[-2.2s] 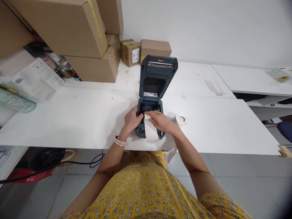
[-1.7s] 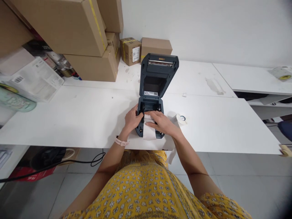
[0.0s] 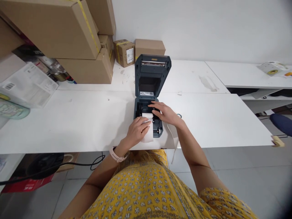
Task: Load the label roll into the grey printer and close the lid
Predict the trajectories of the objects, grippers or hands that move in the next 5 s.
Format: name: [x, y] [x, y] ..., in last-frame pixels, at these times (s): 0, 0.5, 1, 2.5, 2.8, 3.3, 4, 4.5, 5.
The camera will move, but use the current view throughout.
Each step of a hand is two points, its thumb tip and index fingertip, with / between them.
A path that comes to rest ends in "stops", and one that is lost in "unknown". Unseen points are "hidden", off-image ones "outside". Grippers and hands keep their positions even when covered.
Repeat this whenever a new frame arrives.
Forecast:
grey label printer with hinged lid: [148, 97] [148, 97] [149, 97] [148, 115] [148, 115] [148, 115] [149, 109] [148, 97] [148, 97]
left hand: [149, 125]/[152, 123] [150, 130]/[153, 126] [154, 148]/[158, 142] [142, 140]/[143, 144] [150, 138]/[149, 144] [133, 133]/[135, 143] [134, 110]/[134, 105] [141, 113]/[137, 102] [138, 113]/[136, 100]
right hand: [153, 111]/[148, 106] [154, 107]/[150, 106] [178, 56]/[162, 54] [158, 134]/[154, 122] [157, 133]/[151, 123] [148, 128]/[147, 124] [165, 105]/[174, 81] [155, 94]/[148, 91] [148, 118]/[140, 113]

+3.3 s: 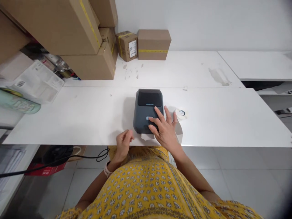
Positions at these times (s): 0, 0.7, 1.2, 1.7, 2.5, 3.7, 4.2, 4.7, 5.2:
grey label printer with hinged lid: [149, 111] [150, 105] [150, 92] stops
small narrow paper roll: [148, 112] [148, 112] [148, 112] [148, 112] [191, 106] stops
large white label roll: [181, 115] [181, 115] [181, 115] [181, 115] [181, 115] [177, 116] [172, 104] [148, 106] [148, 105]
left hand: [133, 129]/[134, 139] [134, 106]/[135, 101] [142, 109]/[138, 98] [139, 109]/[137, 95] [138, 109]/[137, 97] [138, 108]/[137, 97] [137, 108]/[136, 97] [137, 108]/[135, 97] [137, 107]/[138, 99]
right hand: [148, 124]/[147, 121] [164, 101]/[176, 74] [155, 89]/[149, 86] [149, 114]/[141, 109] [192, 108]/[191, 100] [171, 119]/[187, 105] [162, 110]/[166, 94] [144, 113]/[143, 101] [145, 124]/[142, 114]

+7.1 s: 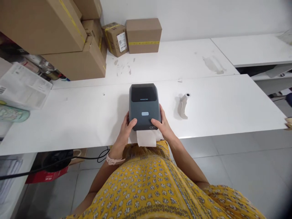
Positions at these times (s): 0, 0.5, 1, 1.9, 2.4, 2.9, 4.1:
grey label printer with hinged lid: [144, 107] [145, 107] [144, 108] [144, 108] [144, 106] [142, 88] [143, 88]
large white label roll: [143, 102] [143, 102] [143, 102] [143, 102] [143, 102] [143, 102] [174, 91]
left hand: [136, 117]/[133, 109] [135, 120]/[132, 112] [146, 138]/[148, 140] [130, 121]/[127, 110] [127, 120]/[127, 108] [129, 102]/[128, 97] [131, 108]/[131, 98]
right hand: [151, 118]/[159, 103] [151, 119]/[160, 104] [152, 119]/[159, 105] [152, 123]/[151, 111] [160, 122]/[160, 104] [153, 48]/[155, 20] [175, 96]/[169, 81]

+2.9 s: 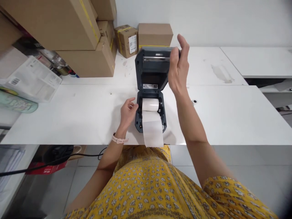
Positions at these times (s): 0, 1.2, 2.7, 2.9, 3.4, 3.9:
small narrow paper roll: [194, 103] [194, 103] [151, 108] [149, 111] stops
large white label roll: [151, 105] [183, 96] [174, 100] stops
left hand: [137, 103]/[135, 98] [137, 109]/[138, 99] [138, 110]/[139, 99] [139, 109]/[138, 99] [141, 108]/[137, 98] [148, 114]/[150, 114]
right hand: [170, 53]/[175, 26] [184, 101]/[178, 86] [147, 111]/[145, 104] [146, 112]/[143, 108] [148, 116]/[143, 108] [148, 122]/[142, 100]

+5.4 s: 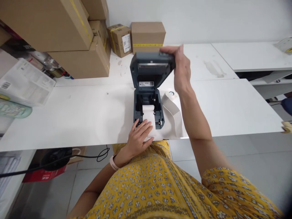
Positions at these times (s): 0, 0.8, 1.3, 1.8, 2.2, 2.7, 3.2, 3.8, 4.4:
grey label printer with hinged lid: [149, 89] [149, 107] [149, 107] [149, 107] [149, 107] [150, 105] [150, 90] stops
small narrow paper roll: [148, 108] [148, 108] [148, 108] [148, 108] [148, 108] [148, 108] [148, 108] [148, 108] [218, 107]
left hand: [153, 137]/[155, 128] [142, 119]/[137, 109] [138, 134]/[141, 139] [155, 132]/[154, 143] [143, 131]/[146, 143] [129, 107]/[133, 99] [141, 106]/[137, 97] [139, 106]/[136, 95] [138, 105]/[136, 94]
right hand: [182, 44]/[159, 53] [156, 115]/[164, 102] unknown

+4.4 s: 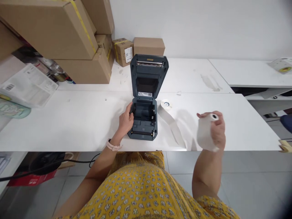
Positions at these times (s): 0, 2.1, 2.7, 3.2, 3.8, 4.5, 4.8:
small narrow paper roll: [209, 122] [186, 116] stops
large white label roll: [166, 106] [169, 103] [143, 112] stops
left hand: [133, 113]/[132, 102] [132, 113]/[130, 103] [132, 114]/[131, 104] [133, 113]/[132, 105] [134, 112]/[132, 105] [138, 126]/[132, 114] [138, 127]/[132, 114]
right hand: [208, 121]/[211, 115] [157, 108]/[158, 98] [136, 119]/[139, 107] [139, 134]/[138, 122] [137, 142]/[133, 127] [166, 98]/[163, 87] [174, 47]/[158, 53]

